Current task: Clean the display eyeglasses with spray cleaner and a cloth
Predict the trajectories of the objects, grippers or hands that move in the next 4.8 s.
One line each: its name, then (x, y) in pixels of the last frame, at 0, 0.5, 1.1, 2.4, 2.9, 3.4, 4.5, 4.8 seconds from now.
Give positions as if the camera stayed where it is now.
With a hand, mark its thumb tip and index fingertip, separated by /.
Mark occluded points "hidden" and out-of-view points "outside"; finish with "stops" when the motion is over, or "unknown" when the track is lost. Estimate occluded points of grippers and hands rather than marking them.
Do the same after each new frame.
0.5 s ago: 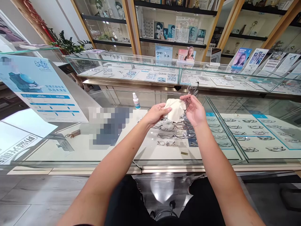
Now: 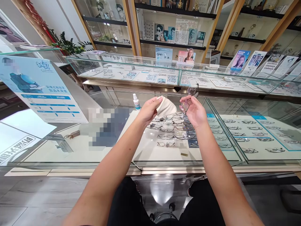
thin dark-framed eyeglasses: (189, 98) (180, 101) (180, 102) (179, 101) (176, 102) (177, 102) stops
cream cleaning cloth: (166, 107) (165, 107) (164, 106) (169, 111) (170, 113) (173, 112) stops
left hand: (166, 98)/(161, 104) (166, 97)/(159, 105) (160, 93)/(159, 99) (170, 101)/(163, 108) (171, 108)/(168, 111) (178, 109)/(170, 106) (178, 110)/(170, 113) (176, 109)/(170, 112)
right hand: (190, 96)/(188, 99) (182, 101)/(179, 104) (181, 101)/(177, 105) (179, 102)/(175, 105) (176, 103)/(172, 106) stops

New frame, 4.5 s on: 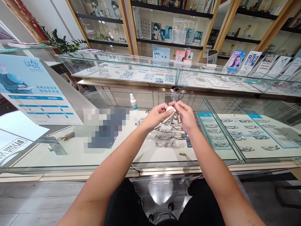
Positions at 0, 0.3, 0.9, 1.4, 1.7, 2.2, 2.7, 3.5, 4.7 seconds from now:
cream cleaning cloth: (171, 112) (171, 113) (171, 113) (173, 115) (173, 115) (172, 116) (172, 117) (170, 119) (165, 104)
left hand: (176, 110)/(168, 114) (174, 110)/(168, 112) (176, 112)/(169, 118) (178, 117)/(174, 115) (179, 116)/(174, 116) (176, 110)/(173, 111) (174, 107)/(173, 110) (173, 106)/(168, 115) (162, 97)/(163, 101)

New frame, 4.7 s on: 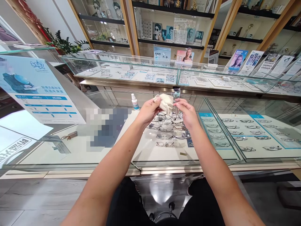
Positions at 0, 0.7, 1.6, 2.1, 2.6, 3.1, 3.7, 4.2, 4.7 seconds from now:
thin dark-framed eyeglasses: (175, 103) (168, 109) (167, 111) (167, 111) (167, 111) (167, 111) (167, 111) (169, 110) (170, 110)
left hand: (163, 97)/(164, 101) (170, 104)/(169, 106) (168, 102)/(170, 105) (171, 104)/(169, 105) (166, 100)/(166, 108) (172, 105)/(166, 107) (172, 106)/(167, 106) (171, 109)/(169, 103) (168, 104)/(168, 105)
right hand: (175, 103)/(174, 105) (168, 109)/(168, 111) (165, 112)/(167, 115) (165, 113)/(165, 114) (168, 112)/(168, 116) (165, 114)/(166, 118) (166, 113)/(166, 117) (169, 110)/(169, 114) (171, 110)/(170, 114)

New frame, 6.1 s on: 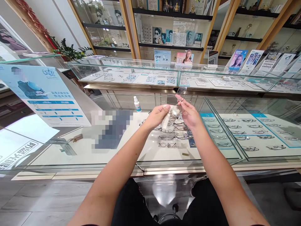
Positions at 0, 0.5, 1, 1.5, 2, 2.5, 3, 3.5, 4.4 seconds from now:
thin dark-framed eyeglasses: (178, 102) (173, 104) (174, 105) (174, 104) (185, 99) (181, 99) (182, 100) (182, 100) (162, 44)
cream cleaning cloth: (170, 116) (170, 118) (171, 116) (171, 116) (131, 103) (105, 117) (104, 128) stops
left hand: (172, 105)/(173, 113) (177, 112)/(174, 116) (175, 107)/(175, 113) (172, 105)/(172, 112) (122, 84)/(131, 90) (118, 117)/(109, 113) (180, 101)/(183, 77) (184, 104)/(188, 91) (154, 53)/(125, 16)
right hand: (181, 102)/(178, 105) (175, 106)/(172, 108) (174, 106)/(171, 108) (173, 107)/(171, 108) (188, 100)/(185, 100) (183, 102)/(182, 105) (187, 103)/(185, 107) (189, 105)/(186, 110) (182, 71)/(194, 38)

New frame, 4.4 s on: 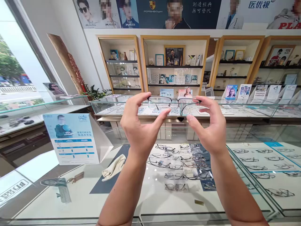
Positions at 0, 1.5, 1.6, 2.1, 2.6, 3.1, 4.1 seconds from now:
thin dark-framed eyeglasses: (174, 103) (181, 106) (181, 106) (180, 106) (181, 105) (178, 103) (177, 102)
left hand: (169, 109)/(153, 93) (174, 108)/(160, 97) (175, 108)/(159, 98) (176, 109)/(160, 98) (175, 109)/(161, 98) (174, 108)/(158, 97) (173, 110)/(153, 97)
right hand: (189, 117)/(195, 98) (194, 109)/(198, 95) (194, 109)/(197, 94) (193, 109)/(196, 95) (194, 109)/(199, 94) (193, 111)/(199, 93) (195, 110)/(196, 93)

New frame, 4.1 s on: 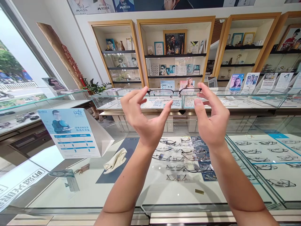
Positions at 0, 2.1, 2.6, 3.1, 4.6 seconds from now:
thin dark-framed eyeglasses: (175, 94) (176, 90) (179, 92) (179, 94) (170, 148)
left hand: (171, 102)/(147, 87) (169, 102)/(147, 85) (174, 109)/(149, 86) (175, 108)/(153, 84) (173, 155)/(172, 155)

